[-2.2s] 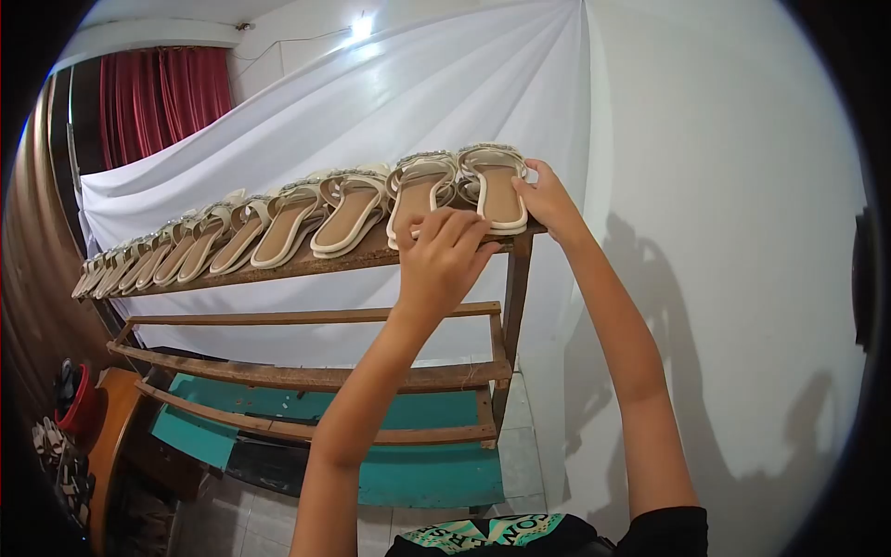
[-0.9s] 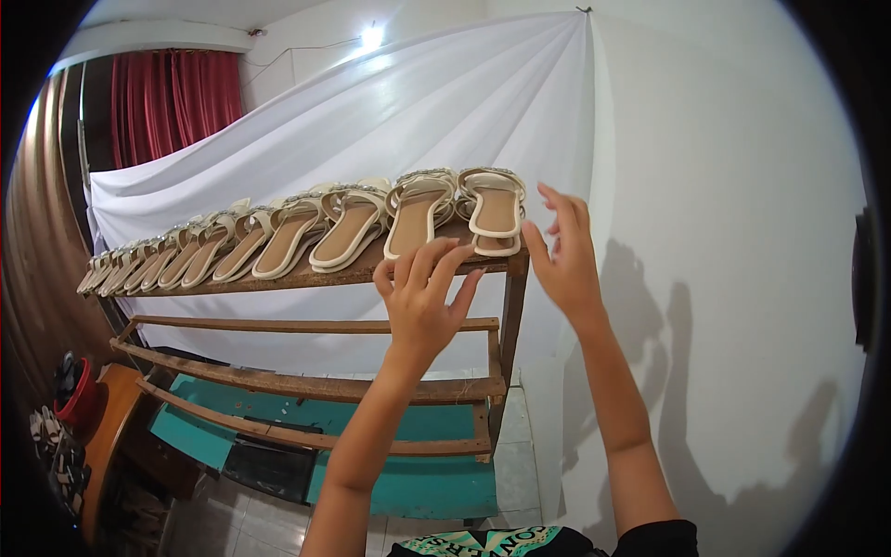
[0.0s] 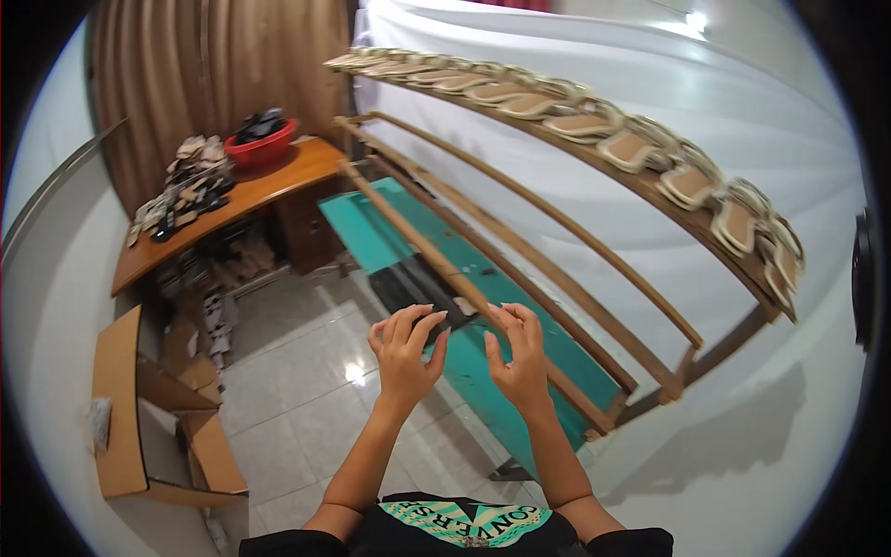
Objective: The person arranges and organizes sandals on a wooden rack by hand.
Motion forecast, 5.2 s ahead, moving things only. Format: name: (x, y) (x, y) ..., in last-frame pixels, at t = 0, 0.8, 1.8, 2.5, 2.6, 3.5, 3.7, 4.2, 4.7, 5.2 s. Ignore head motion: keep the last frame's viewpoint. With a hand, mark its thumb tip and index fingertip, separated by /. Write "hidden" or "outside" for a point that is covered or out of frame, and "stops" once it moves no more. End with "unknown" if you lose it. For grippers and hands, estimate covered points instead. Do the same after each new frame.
left hand: (443, 335)/(441, 317) (172, 342)/(164, 333) (142, 253)/(138, 250) (144, 234)/(136, 231) (143, 238)/(134, 239) (142, 240)/(133, 245) (145, 242)/(136, 248) (143, 244)/(144, 251) stops
right hand: (491, 337)/(496, 309) (199, 320)/(192, 302) (156, 238)/(153, 230) (150, 216)/(149, 213) (150, 213)/(149, 210) (150, 213)/(151, 215) (148, 216)/(148, 220) (149, 212)/(152, 213) (159, 218)/(163, 208) (157, 205)/(156, 200)

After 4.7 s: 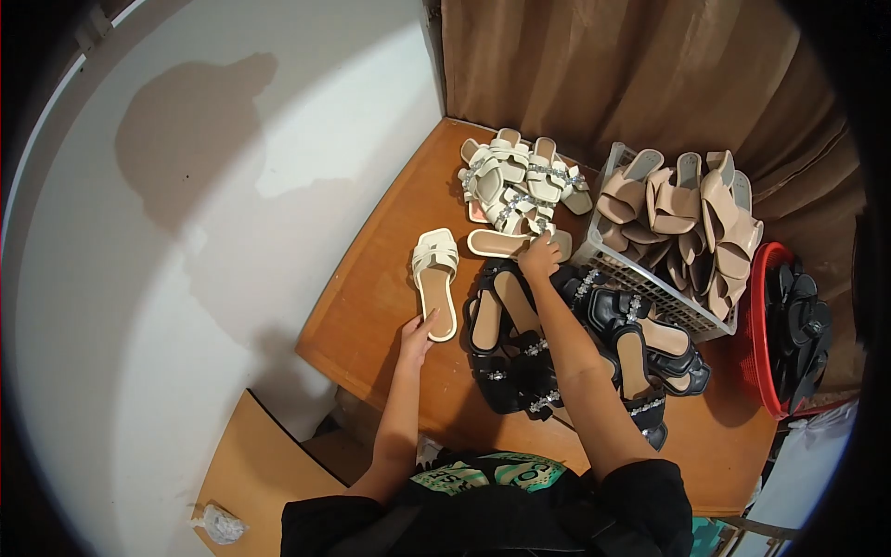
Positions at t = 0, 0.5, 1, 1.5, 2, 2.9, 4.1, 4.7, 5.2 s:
cream sandal with plain woven strap: (436, 283) (435, 283) (435, 287) (423, 319) (415, 376) (640, 498) hidden hidden hidden
cream sandal with jeweled strap: (518, 245) (521, 259) (499, 301) (492, 298) (479, 369) (657, 540) hidden hidden hidden
left hand: (435, 313)/(437, 311) (436, 311)/(438, 310) (436, 315)/(438, 312) (425, 353)/(428, 344) (411, 415)/(417, 401) (579, 524)/(597, 502) unknown
right hand: (522, 250)/(550, 232) (545, 256)/(551, 232) (499, 336)/(517, 299) (492, 322)/(518, 294) (500, 393)/(491, 385) outside/(639, 548) unknown

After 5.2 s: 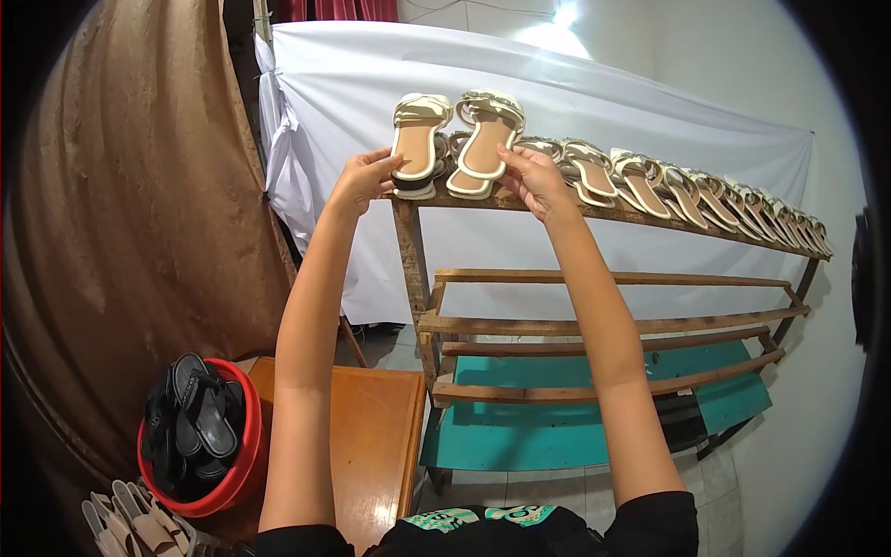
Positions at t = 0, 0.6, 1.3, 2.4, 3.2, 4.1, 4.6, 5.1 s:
cream sandal with plain woven strap: (416, 138) (414, 144) (414, 142) (416, 144) (422, 162) hidden hidden hidden
cream sandal with jeweled strap: (489, 135) (482, 135) (474, 142) (474, 149) (487, 165) hidden hidden hidden
left hand: (400, 155)/(396, 154) (398, 155)/(400, 159) (448, 183)/(391, 143) (468, 208)/(453, 178) (409, 442)/(389, 423) unknown
right hand: (500, 146)/(495, 152) (487, 144)/(486, 151) (479, 157)/(491, 153) (489, 185)/(503, 156) (444, 426)/(438, 409) outside unknown

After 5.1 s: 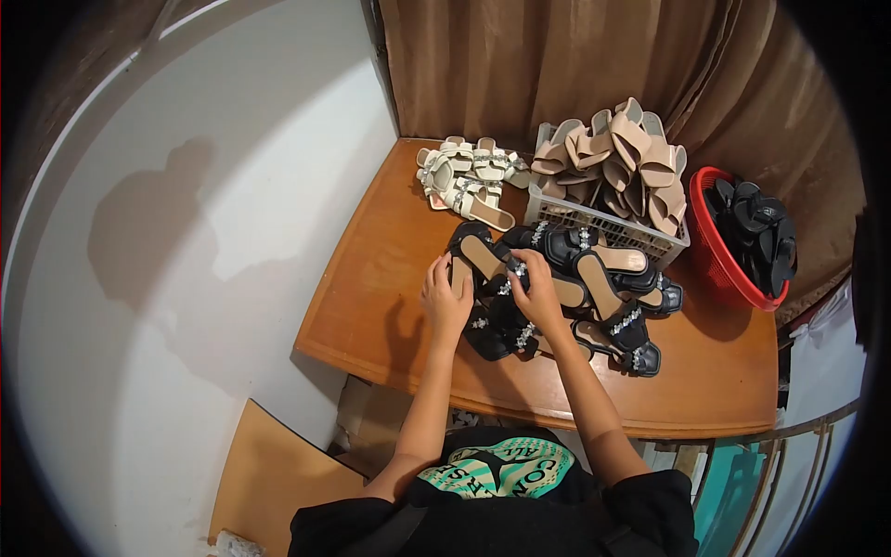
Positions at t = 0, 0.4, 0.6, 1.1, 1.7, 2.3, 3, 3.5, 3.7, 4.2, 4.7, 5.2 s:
cream sandal with jeweled strap: (480, 207) (480, 207) (477, 204) (474, 201) (466, 213) (412, 256) (412, 252) (411, 250) (411, 251) (412, 250) (412, 241) (433, 285)
cream sandal with jeweled strap: (440, 191) (440, 191) (440, 191) (440, 191) (440, 191) (440, 191) (443, 189) (447, 185) (446, 187) (454, 210) (479, 181) (495, 281)
left hand: (468, 276)/(448, 255) (479, 243)/(465, 221) (487, 247)/(481, 233) (485, 243)/(472, 230) (471, 225)/(468, 221) (408, 271)/(407, 263) (407, 270)/(407, 264) (408, 270)/(409, 262) (408, 270)/(409, 263) (411, 270)/(412, 261) (408, 261)/(407, 249) (427, 301)/(427, 288)
right hand: (515, 274)/(518, 253) (503, 232)/(501, 217) (499, 230)/(498, 215) (496, 230)/(497, 212) (490, 250)/(498, 228) (447, 219)/(443, 200) (451, 224)/(447, 212) (456, 221)/(452, 206) (459, 223)/(454, 205) (477, 250)/(470, 238) (502, 185)/(488, 168) (508, 222)/(505, 207)

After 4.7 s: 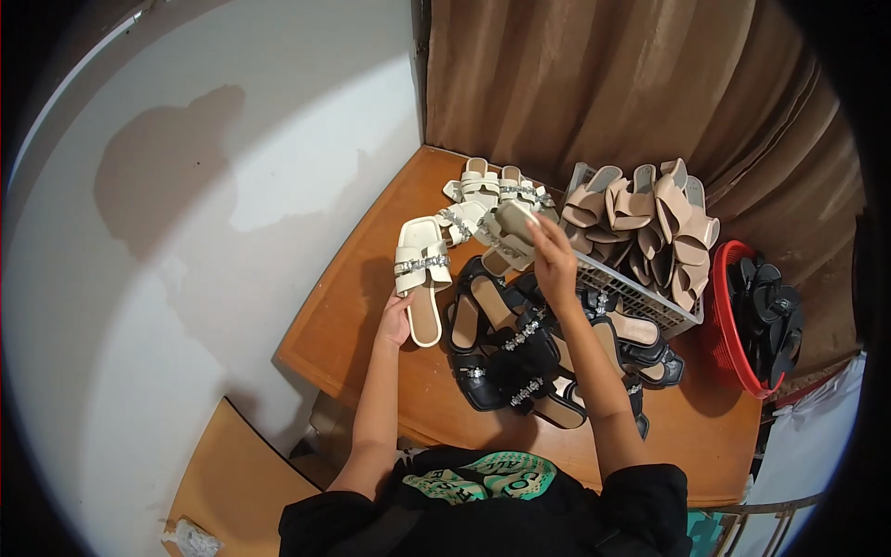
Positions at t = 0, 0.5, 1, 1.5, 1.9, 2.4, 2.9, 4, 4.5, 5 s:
cream sandal with jeweled strap: (422, 278) (437, 334) (431, 347) (432, 343) (427, 339) (427, 339) (427, 339) (431, 345) (423, 349) (400, 364)
cream sandal with jeweled strap: (512, 234) (503, 337) (485, 336) (484, 336) (482, 333) (465, 346) (469, 346) (484, 341) (475, 345) (450, 349)
left hand: (412, 294)/(414, 280) (426, 342)/(428, 326) (424, 354)/(424, 336) (442, 350)/(437, 327) (477, 359)/(474, 342) (452, 347)/(443, 328) (456, 340)/(444, 308) (448, 331)/(398, 314) (437, 329)/(407, 316) (418, 345)/(375, 335)
right hand: (536, 243)/(526, 223) (530, 276)/(530, 260) (497, 349)/(510, 315) (490, 348)/(489, 294) (486, 327)/(482, 295) (478, 337)/(472, 308) (485, 339)/(494, 304) (498, 334)/(489, 302) (493, 337)/(484, 305) (434, 341)/(459, 309)

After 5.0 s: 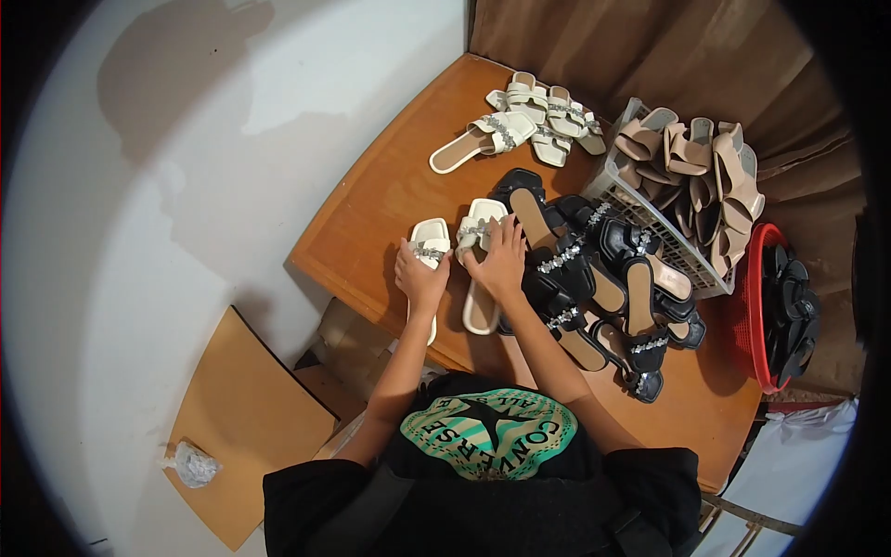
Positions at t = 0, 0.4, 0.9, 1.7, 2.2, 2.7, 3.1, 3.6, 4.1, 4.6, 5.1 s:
cream sandal with jeweled strap: (427, 273) (428, 273) (428, 274) (419, 288) (437, 289) (657, 374) (692, 525) outside hidden hidden hidden
cream sandal with jeweled strap: (482, 263) (475, 261) (483, 267) (481, 269) (506, 278) (670, 402) (677, 543) outside hidden hidden hidden
left hand: (447, 255)/(401, 240) (454, 261)/(410, 241) (450, 264)/(406, 242) (404, 320)/(388, 311) (423, 327)/(425, 316) (591, 390)/(597, 374) (648, 512)/(655, 503) outside unknown
right hand: (467, 252)/(497, 221) (450, 231)/(497, 211) (477, 251)/(486, 217) (502, 311)/(518, 293) (519, 321)/(516, 315) (637, 447)/(643, 434) outside/(646, 555) outside unknown

